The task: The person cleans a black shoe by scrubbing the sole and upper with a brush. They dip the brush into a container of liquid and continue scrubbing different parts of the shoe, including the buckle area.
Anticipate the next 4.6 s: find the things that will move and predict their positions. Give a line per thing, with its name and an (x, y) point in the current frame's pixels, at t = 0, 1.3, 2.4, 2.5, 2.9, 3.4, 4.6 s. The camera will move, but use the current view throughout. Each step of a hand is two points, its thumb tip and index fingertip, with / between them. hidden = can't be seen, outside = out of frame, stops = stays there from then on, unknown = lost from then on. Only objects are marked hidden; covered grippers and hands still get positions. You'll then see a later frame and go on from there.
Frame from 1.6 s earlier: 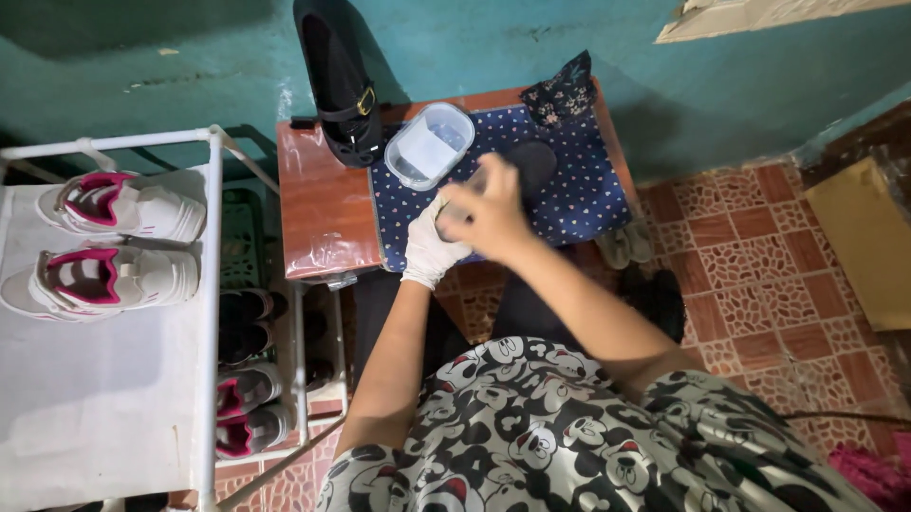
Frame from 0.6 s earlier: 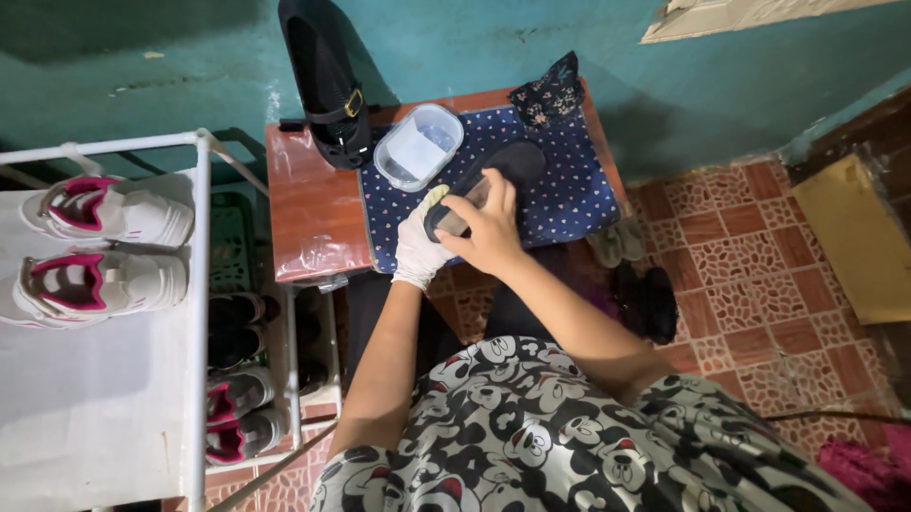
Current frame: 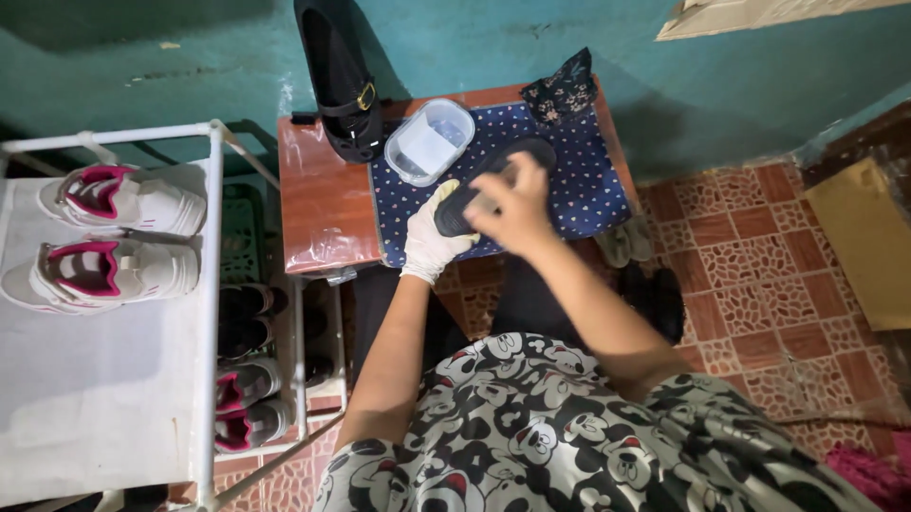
wooden scrub brush: (492, 192) (510, 169) (517, 174) (524, 169) (539, 148) (537, 133) (501, 186)
right hand: (469, 213)/(474, 186) (484, 194)/(511, 165) (494, 202)/(518, 168) (501, 191)/(526, 150) (508, 161)/(541, 122) (502, 149)/(535, 108) (475, 215)/(495, 166)

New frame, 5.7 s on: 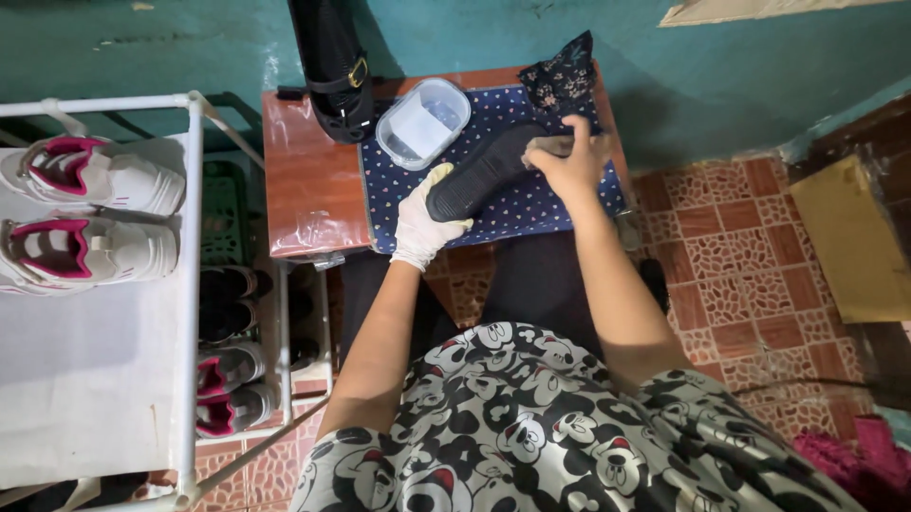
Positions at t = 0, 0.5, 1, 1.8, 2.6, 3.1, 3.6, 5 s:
wooden scrub brush: (559, 146) (527, 160) (565, 155) (494, 151) (542, 132) (498, 163) (491, 163) (480, 169)
right hand: (530, 155)/(563, 120) (497, 181)/(533, 135) (528, 162)/(572, 128) (461, 165)/(494, 121) (509, 145)/(524, 119) (470, 189)/(479, 148) (464, 193)/(470, 154) (447, 199)/(457, 154)

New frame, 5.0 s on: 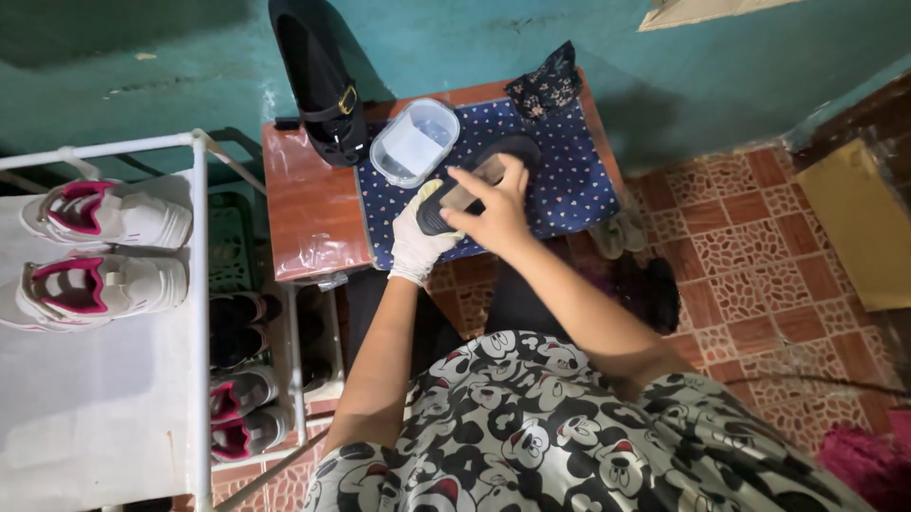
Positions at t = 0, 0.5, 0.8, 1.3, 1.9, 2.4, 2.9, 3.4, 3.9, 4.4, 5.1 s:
wooden scrub brush: (473, 185) (488, 176) (493, 172) (550, 142) (537, 129) (543, 135) (534, 131) (541, 130) (545, 134) (525, 144) (533, 144)
left hand: (467, 236)/(435, 184) (470, 244)/(437, 188) (475, 236)/(440, 185) (471, 238)/(438, 184) (473, 248)/(438, 186) (473, 247)/(437, 189) (470, 254)/(440, 192) stops
right hand: (442, 215)/(449, 172) (462, 208)/(463, 164) (465, 192)/(469, 154) (517, 142)/(541, 118) (508, 136)/(536, 114) (528, 135)/(541, 119) (526, 131)/(544, 126) (546, 142)/(546, 108) (549, 146)/(550, 115) (524, 162)/(523, 128) (503, 156)/(521, 133)

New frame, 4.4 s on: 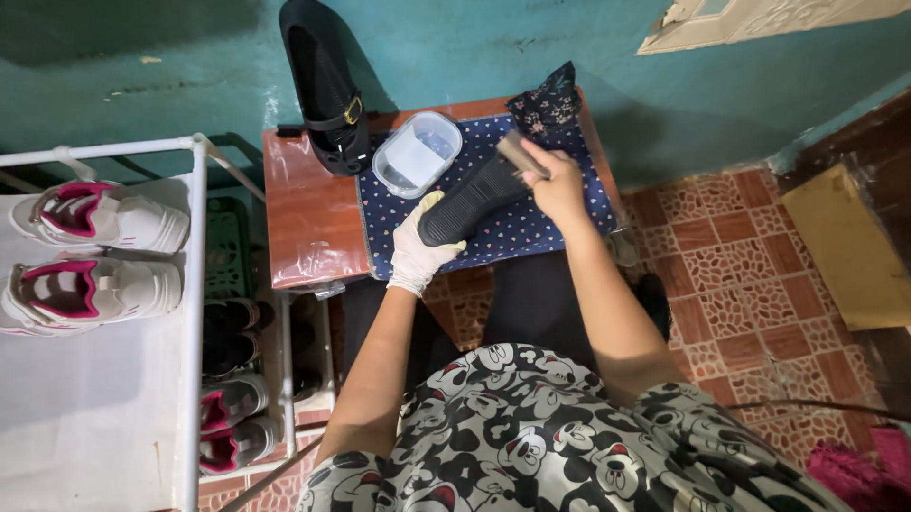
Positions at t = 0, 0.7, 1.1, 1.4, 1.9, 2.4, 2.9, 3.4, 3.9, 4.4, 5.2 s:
wooden scrub brush: (524, 158) (532, 158) (534, 145) (538, 145) (551, 167) (543, 181) (499, 201) (499, 178) (463, 181) (446, 236) (474, 217)
right hand: (523, 176)/(523, 142) (502, 169)/(521, 147) (508, 148)/(527, 130) (515, 148)/(533, 130) (530, 172)/(549, 153) (514, 188)/(540, 167) (472, 224)/(493, 187) (472, 198)/(498, 145) (429, 209)/(456, 149) (430, 275)/(429, 212) (449, 249)/(465, 191)

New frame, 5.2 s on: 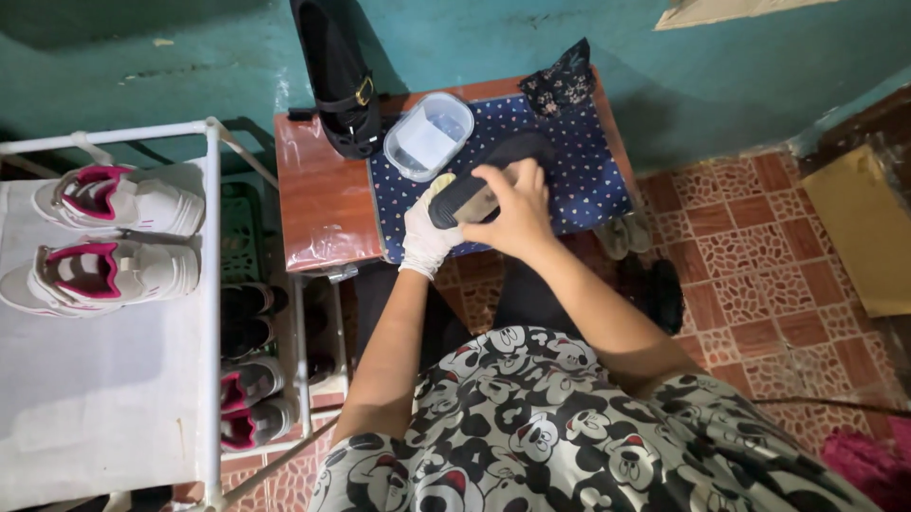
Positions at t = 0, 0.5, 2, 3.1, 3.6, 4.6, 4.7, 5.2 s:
wooden scrub brush: (484, 199) (502, 177) (516, 174) (489, 198) (506, 174) (493, 156) (466, 178) (472, 172)
right hand: (458, 231)/(475, 173) (480, 197)/(502, 147) (490, 202)/(508, 147) (467, 229)/(479, 168) (486, 197)/(506, 143) (467, 178)/(492, 119) (441, 206)/(458, 140) (451, 197)/(466, 134)

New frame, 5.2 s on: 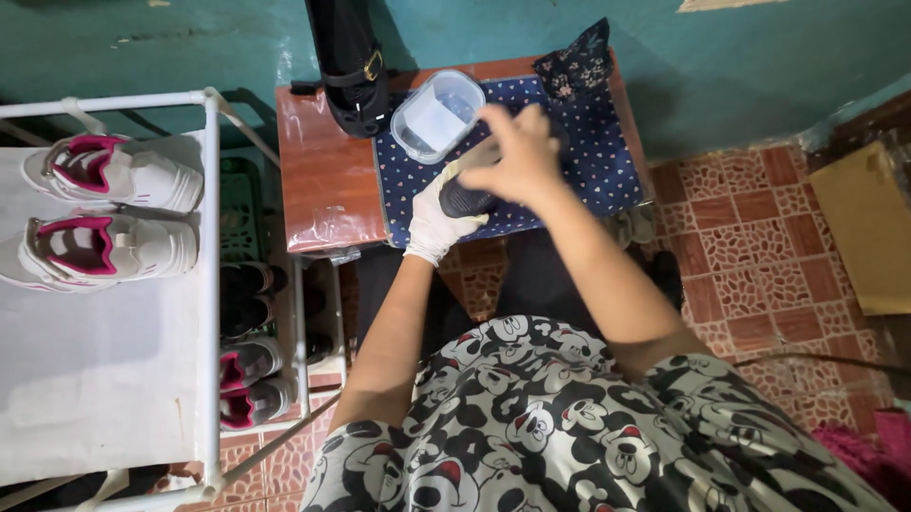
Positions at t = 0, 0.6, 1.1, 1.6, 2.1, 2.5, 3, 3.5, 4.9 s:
wooden scrub brush: (483, 155) (479, 181) (517, 151) (486, 185) (507, 156) (497, 153) (498, 154) (489, 154) (450, 186)
left hand: (489, 231)/(462, 170) (479, 215)/(461, 166) (487, 224)/(457, 163) (482, 196)/(452, 158) (488, 225)/(456, 163) stops
right hand: (460, 181)/(478, 115) (459, 214)/(467, 149) (493, 175)/(517, 118) (461, 216)/(474, 152) (483, 181)/(507, 122) (468, 179)/(493, 122) (474, 177)/(492, 117) (463, 177)/(484, 116) (435, 218)/(437, 151)

